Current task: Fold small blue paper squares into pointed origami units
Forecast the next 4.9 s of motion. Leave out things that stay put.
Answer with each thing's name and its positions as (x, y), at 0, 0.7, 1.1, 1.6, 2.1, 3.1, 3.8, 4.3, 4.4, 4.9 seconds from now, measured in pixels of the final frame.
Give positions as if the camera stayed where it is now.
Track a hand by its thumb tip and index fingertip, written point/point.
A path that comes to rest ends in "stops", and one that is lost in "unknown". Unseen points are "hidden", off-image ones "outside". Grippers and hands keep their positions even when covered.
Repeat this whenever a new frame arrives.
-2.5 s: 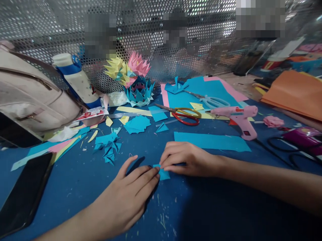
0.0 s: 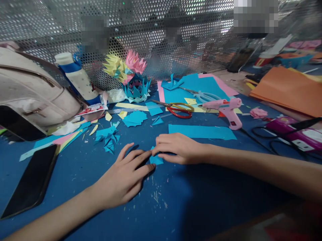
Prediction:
small blue paper square: (156, 157) (157, 157) (157, 159) (158, 151) (158, 152) (158, 161) stops
left hand: (143, 175)/(157, 167) (141, 164)/(155, 158) (139, 170)/(161, 167) (137, 164)/(154, 155) (136, 168)/(155, 158) (139, 180)/(160, 173) (144, 177)/(156, 168) stops
right hand: (159, 156)/(154, 156) (160, 154)/(161, 155) (159, 154)/(155, 149) (158, 145)/(159, 144) (162, 146)/(158, 150) (155, 154)/(149, 148) (156, 157)/(155, 158) (160, 158)/(155, 161) (161, 159)/(155, 161) (162, 156)/(157, 159)

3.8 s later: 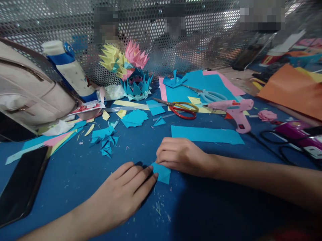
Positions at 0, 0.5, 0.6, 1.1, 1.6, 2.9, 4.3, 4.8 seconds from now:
left hand: (145, 188)/(159, 176) (144, 186)/(156, 175) (144, 187)/(156, 175) (144, 187)/(157, 175) (144, 188)/(157, 175) (138, 188)/(160, 175) (142, 191)/(161, 176) (142, 188)/(160, 176)
right hand: (158, 164)/(157, 165) (164, 166)/(157, 168) (164, 167)/(157, 169) (166, 165)/(159, 166) (167, 171)/(160, 167) (162, 173)/(165, 160) (164, 163)/(163, 165) (166, 167)/(164, 168)

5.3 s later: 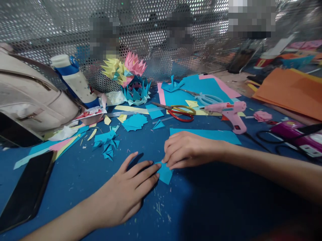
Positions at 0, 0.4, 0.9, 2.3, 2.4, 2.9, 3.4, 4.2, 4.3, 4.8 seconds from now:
left hand: (143, 193)/(160, 179) (146, 194)/(161, 180) (146, 194)/(164, 180) (141, 192)/(167, 177) (141, 191)/(167, 177) (146, 188)/(169, 175) (146, 185)/(166, 173) (144, 182)/(161, 174) (143, 181)/(161, 174) (145, 179)/(161, 177)
right hand: (171, 170)/(169, 171) (168, 169)/(165, 168) (169, 166)/(178, 165) (161, 160)/(167, 160) (161, 160)/(167, 160) (162, 160)/(167, 161) (161, 158)/(165, 159) (162, 166)/(163, 159) (161, 167)/(160, 159) (163, 169)/(161, 163)

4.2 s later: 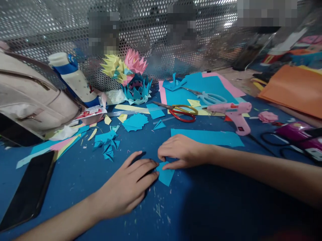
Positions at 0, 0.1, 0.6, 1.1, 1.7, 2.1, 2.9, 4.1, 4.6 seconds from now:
small blue paper square: (165, 173) (166, 174) (165, 175) (165, 179) (143, 174) (142, 165) (140, 165) (138, 168) (141, 168)
left hand: (144, 184)/(161, 177) (143, 184)/(161, 177) (145, 182)/(161, 180) (145, 183)/(160, 185) (141, 165)/(138, 170) (137, 159)/(133, 163) (140, 158)/(136, 163) (142, 161)/(144, 161) (143, 161)/(144, 155)
right hand: (162, 169)/(164, 162) (162, 170)/(160, 161) (163, 172)/(162, 165) (165, 172)/(163, 168) (141, 169)/(142, 166) (142, 163)/(149, 163) (146, 173)/(152, 179) (144, 166)/(145, 166) (144, 166)/(146, 165)

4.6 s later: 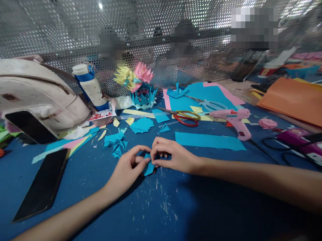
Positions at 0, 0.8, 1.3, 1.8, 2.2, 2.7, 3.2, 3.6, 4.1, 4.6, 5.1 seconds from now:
small blue paper square: (149, 165) (150, 164) (150, 162) (148, 159) (148, 161) (148, 159) (149, 159) (148, 158) (147, 158) (151, 162) (148, 157)
left hand: (152, 158)/(151, 154) (152, 159)/(150, 150) (153, 158)/(149, 153) (151, 155)/(146, 155) (151, 156)/(145, 158) (153, 160)/(147, 164) (153, 159)/(149, 165) (152, 158)/(148, 165) (150, 156)/(144, 163) (156, 159)/(147, 162) (154, 154)/(145, 157)
right hand: (152, 163)/(154, 162) (151, 164)/(153, 160) (150, 164)/(154, 155) (150, 158)/(154, 156) (149, 159)/(155, 157) (151, 159)/(157, 158) (151, 160)/(156, 160) (151, 161)/(156, 162) (151, 161)/(156, 162) (153, 153)/(153, 155) (152, 163)/(150, 162)

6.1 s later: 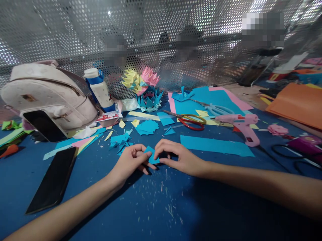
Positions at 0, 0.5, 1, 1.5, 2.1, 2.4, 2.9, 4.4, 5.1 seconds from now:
small blue paper square: (152, 155) (153, 158) (154, 158) (154, 158) (154, 159) (155, 159) (157, 160) (155, 160) (157, 163)
left hand: (158, 152)/(149, 157) (161, 157)/(151, 160) (161, 158)/(153, 159) (164, 164)/(155, 159) (163, 163)/(156, 158) (163, 162)/(157, 159) (160, 155)/(155, 160) (161, 158)/(151, 161) (161, 163)/(153, 165)
right hand: (159, 159)/(155, 161) (157, 162)/(157, 163) (157, 160)/(156, 162) (157, 160)/(157, 161) (158, 159)/(158, 160) (158, 160)/(158, 156) (157, 162)/(158, 157) (155, 163)/(162, 162) (157, 158)/(167, 164)

